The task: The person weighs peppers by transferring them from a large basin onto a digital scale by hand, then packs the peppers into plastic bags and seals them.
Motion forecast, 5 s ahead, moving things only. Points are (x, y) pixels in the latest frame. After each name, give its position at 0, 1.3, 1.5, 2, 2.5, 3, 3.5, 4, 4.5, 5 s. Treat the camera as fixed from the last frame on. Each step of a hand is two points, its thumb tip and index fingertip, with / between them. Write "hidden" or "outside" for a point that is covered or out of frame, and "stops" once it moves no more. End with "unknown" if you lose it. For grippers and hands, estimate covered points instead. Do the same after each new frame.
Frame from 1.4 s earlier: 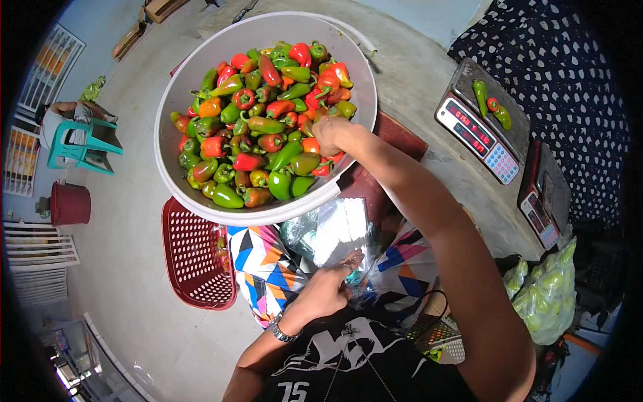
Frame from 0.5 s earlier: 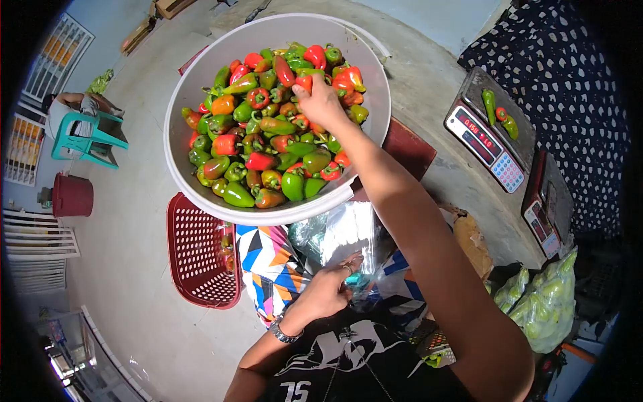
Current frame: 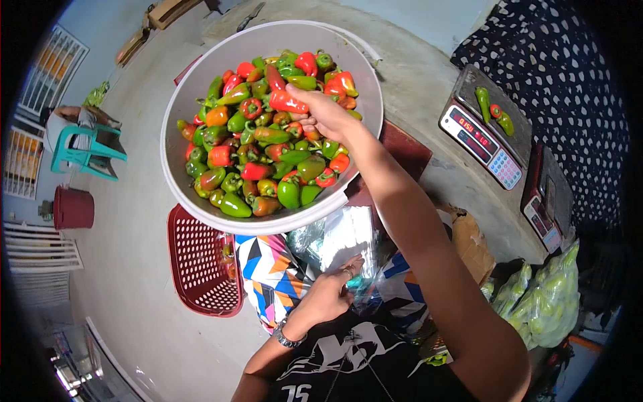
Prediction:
long red pepper: (287, 103) (515, 137) (515, 137) (515, 137) (516, 137) (515, 100) (283, 163) stops
green pepper: (301, 100) (301, 100) (301, 100) (301, 100) (301, 100) (301, 100) (301, 100) (281, 108) (256, 118) (301, 108)
clear plastic bag: (362, 281) (373, 280) (374, 280) (374, 280) (376, 283) (374, 284) (363, 279) (358, 277) (356, 281) (365, 284)
left hand: (347, 296)/(362, 261) (357, 298)/(374, 267) (361, 298)/(379, 266) (360, 299)/(378, 266) (361, 299)/(381, 264) (357, 295)/(376, 263) (348, 295)/(364, 262) (344, 292)/(357, 259) (342, 294)/(355, 261) (351, 296)/(367, 265)
right hand: (292, 85)/(283, 105) (531, 149)/(534, 164) (529, 150)/(534, 164) (526, 151)/(531, 162) (513, 140)/(524, 133) (519, 110)/(519, 109) (344, 56)/(343, 55) (297, 112)/(295, 103) (259, 106)/(258, 107) (327, 104)/(323, 96)

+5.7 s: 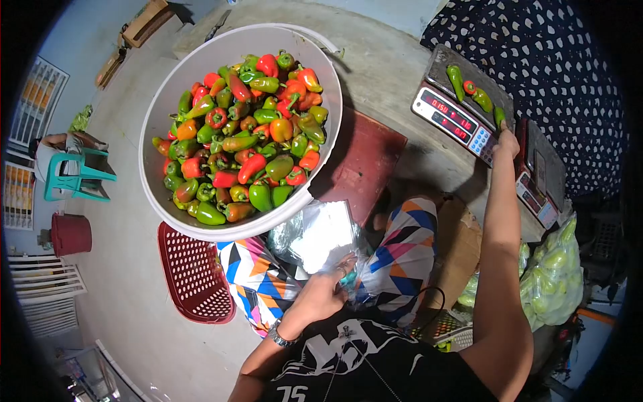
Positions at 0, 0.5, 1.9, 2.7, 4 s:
orange-red pepper: (469, 87) (469, 87) (469, 87) (281, 132) (291, 182)
brownish red pepper: (239, 87) (239, 87) (239, 87) (239, 87) (267, 87)
clear plastic bag: (353, 277) (349, 278) (354, 277) (345, 276) (338, 276)
left hand: (341, 293)/(355, 259) (335, 296)/(349, 261) (343, 292)/(356, 260) (333, 291)/(345, 258) (326, 290)/(337, 257)
right hand: (504, 118)/(502, 134) (516, 139)/(512, 148) (473, 96)/(484, 84) (277, 118)/(275, 121) (286, 82)/(263, 95)

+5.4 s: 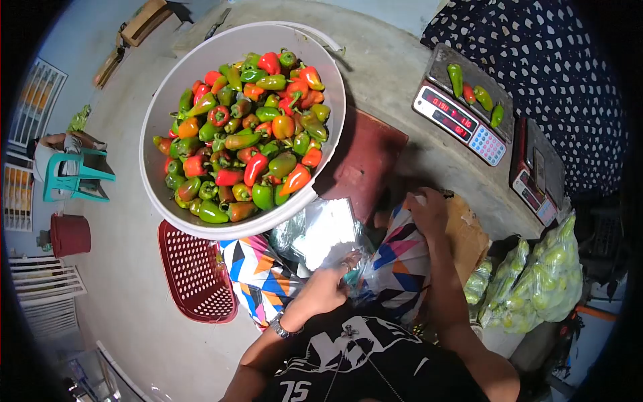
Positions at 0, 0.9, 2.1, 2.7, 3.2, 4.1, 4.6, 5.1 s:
long red pepper: (255, 169) (255, 169) (289, 116) (457, 80) (458, 79) (458, 79) (370, 111) (258, 168)
long green pepper: (455, 78) (455, 76) (216, 195) stops
right hand: (409, 198)/(421, 190) (459, 82)/(445, 90) (290, 131)/(297, 115) (453, 84)/(467, 85) (461, 136)/(481, 134) (428, 155)/(437, 150) (446, 75)/(457, 72) (272, 162)/(268, 151)

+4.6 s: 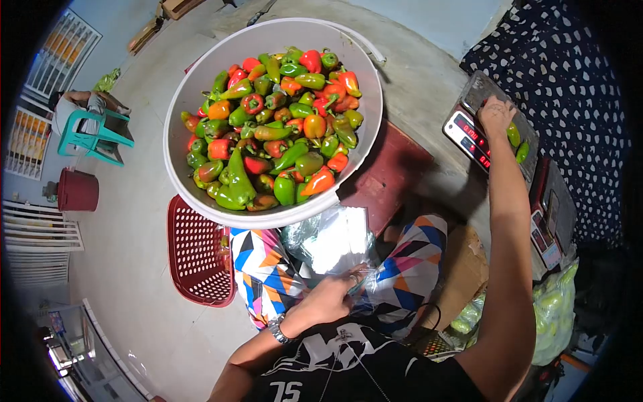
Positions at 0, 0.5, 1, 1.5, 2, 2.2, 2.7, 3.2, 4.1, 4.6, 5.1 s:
long red pepper: (405, 127) (284, 163) (292, 160) stops
green pepper: (522, 152) (522, 152) (522, 152) (522, 152) (522, 152) (522, 152) (522, 152) (520, 155) (515, 161) (418, 280) (387, 267)
yellowish green pepper: (513, 135) (513, 135) (513, 135) (513, 135) (513, 135) (513, 135) (513, 135) (512, 127) (526, 143) (444, 258) (390, 246)
olive green pepper: (309, 163) (309, 163) (446, 74) (490, 103) stops
clear plastic bag: (363, 282) (360, 288) (361, 287) (365, 282) (361, 282) (362, 283) (364, 289) (371, 283) (400, 241) (402, 236) (382, 262)
left hand: (346, 299)/(365, 271) (343, 303)/(362, 273) (344, 302)/(364, 273) (348, 298)/(369, 267) (349, 295)/(367, 265) (346, 298)/(367, 269) (349, 302)/(371, 276) (362, 297)/(375, 269) (374, 249)/(405, 206) (384, 248)/(410, 206) (368, 254)/(394, 219)
right hand: (480, 104)/(491, 103) (301, 159)/(297, 148) (448, 68)/(447, 74) (483, 106)/(501, 107) (457, 173)/(472, 166) (406, 229)/(421, 219) (417, 214)/(424, 213) (504, 120)/(521, 125) (533, 133)/(525, 145) (456, 233)/(431, 234) (395, 249)/(400, 230)

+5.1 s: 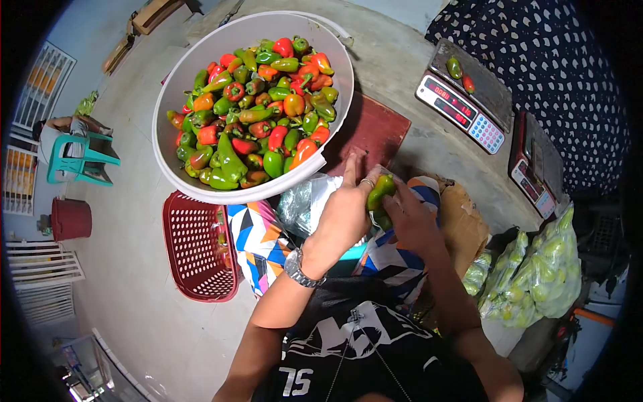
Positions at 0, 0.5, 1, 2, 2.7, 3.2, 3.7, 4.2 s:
long green pepper: (228, 162) (228, 162) (223, 154) (292, 93) (502, 88) (483, 86) (477, 86) (477, 86)
yellowish green pepper: (380, 191) (362, 216) hidden hidden hidden hidden hidden hidden
clear plastic bag: (376, 213) (373, 213) (378, 247) (366, 231) (374, 231) (381, 224) (382, 225) (377, 220)
left hand: (361, 207)/(380, 168) (348, 239)/(374, 200) (359, 268)/(383, 223) (359, 269)/(367, 253) (362, 274)/(392, 237) (372, 269)/(400, 227) (371, 266)/(399, 226) (367, 258)/(380, 236)
right hand: (386, 197)/(388, 182) (392, 228)/(391, 214) (216, 183)/(240, 156) (278, 104)/(289, 101) (497, 75)/(488, 85) (475, 83)/(489, 84) (479, 75)/(488, 83) (491, 81)/(497, 82)

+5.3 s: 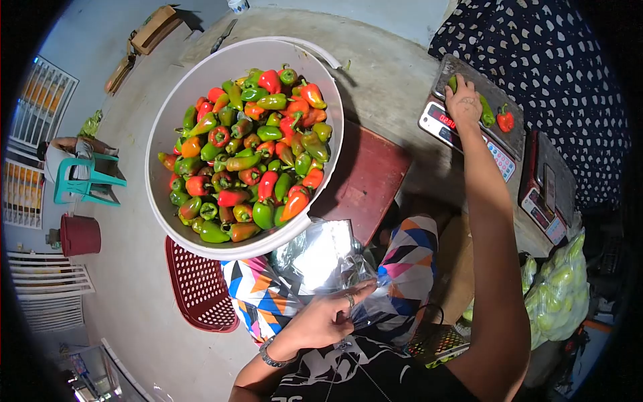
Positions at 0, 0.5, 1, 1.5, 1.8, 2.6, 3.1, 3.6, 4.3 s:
brownish red pepper: hidden hidden hidden hidden hidden hidden (340, 323) (336, 298) hidden
olive green pepper: (453, 83) (436, 221) (365, 268) (365, 258) hidden hidden hidden hidden hidden
clear plastic bag: (360, 281) (376, 266) (371, 279) (351, 282) (344, 300) (323, 289) (327, 321) (322, 317) (365, 303)
left hand: (347, 327)/(372, 291) (356, 298)/(378, 256) (346, 287)/(369, 237) (338, 295)/(293, 281) (372, 260)/(341, 253) (335, 319)/(339, 265) (346, 335)/(349, 325) (323, 296)/(324, 308) (359, 309)/(380, 303)
right hand: (448, 89)/(458, 74) (461, 217)/(427, 208) (377, 280)/(373, 249) (413, 276)/(409, 269) (357, 290)/(357, 268) (314, 299)/(314, 283) (318, 276)/(315, 279) (384, 234)/(398, 229) (365, 353)/(355, 378)

